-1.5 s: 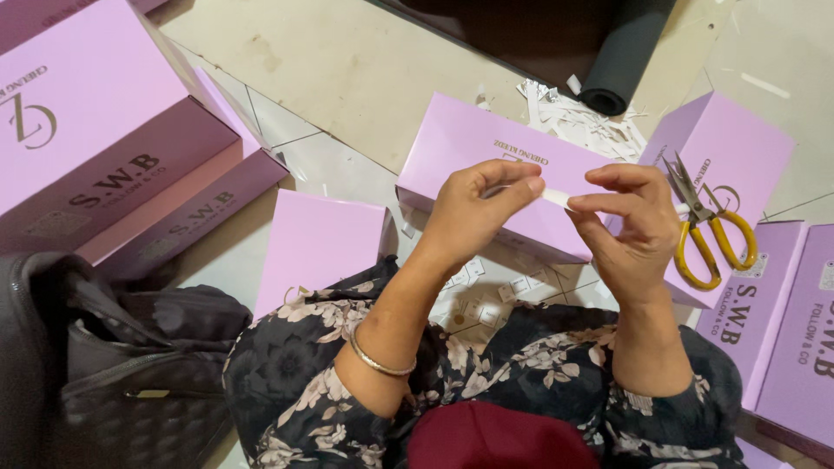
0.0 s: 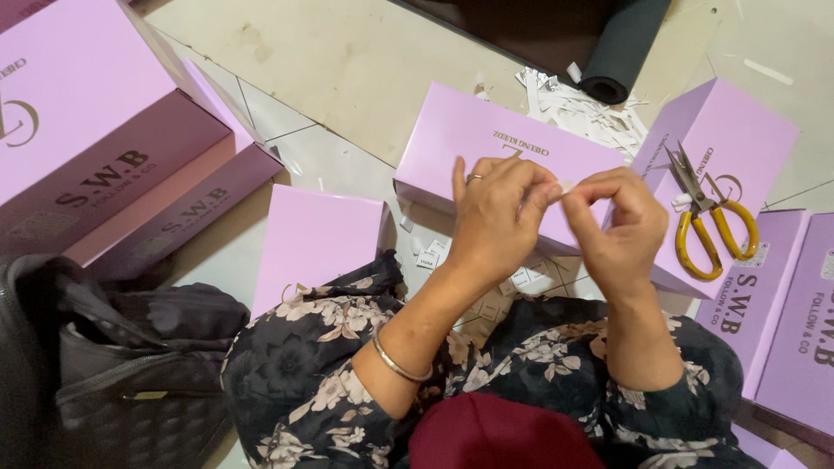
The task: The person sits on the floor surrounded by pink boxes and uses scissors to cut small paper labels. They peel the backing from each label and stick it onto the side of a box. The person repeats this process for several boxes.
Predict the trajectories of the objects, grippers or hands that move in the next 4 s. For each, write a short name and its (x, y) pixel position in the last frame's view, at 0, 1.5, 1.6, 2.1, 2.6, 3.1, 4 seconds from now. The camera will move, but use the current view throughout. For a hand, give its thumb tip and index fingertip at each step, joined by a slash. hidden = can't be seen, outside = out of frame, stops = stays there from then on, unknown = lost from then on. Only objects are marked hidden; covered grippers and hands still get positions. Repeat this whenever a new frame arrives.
small white paper label: (566, 189) (578, 216) (580, 219) (583, 231) (584, 237) (584, 239) (591, 253)
left hand: (556, 187)/(549, 190) (562, 212)/(567, 218) (565, 220)/(566, 224) (568, 226)/(569, 230) (573, 234)/(571, 236) (573, 238)/(569, 239) (581, 244)/(580, 248)
right hand: (567, 195)/(577, 202) (583, 217)/(575, 186) (584, 221)/(577, 187) (583, 233)/(577, 191) (589, 236)/(575, 193) (591, 240)/(573, 196) (602, 247)/(586, 203)

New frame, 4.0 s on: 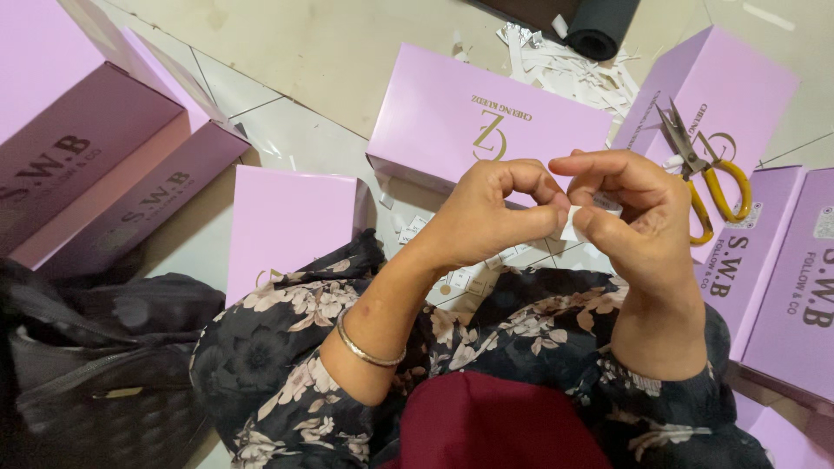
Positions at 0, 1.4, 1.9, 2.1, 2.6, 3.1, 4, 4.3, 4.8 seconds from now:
left hand: (561, 214)/(560, 218) (520, 138)/(515, 135) (521, 131)/(517, 128) (519, 124)/(516, 123) (521, 117)/(519, 114) (524, 111)/(520, 106) (519, 156)/(544, 116) (499, 154)/(536, 112) (546, 156)/(544, 139)
right hand: (583, 216)/(566, 169) (532, 270)/(535, 263) (521, 268)/(531, 263) (518, 266)/(529, 262) (511, 264)/(525, 262) (503, 261)/(515, 254) (580, 160)/(571, 150) (572, 148)/(567, 135) (563, 158)/(571, 148)

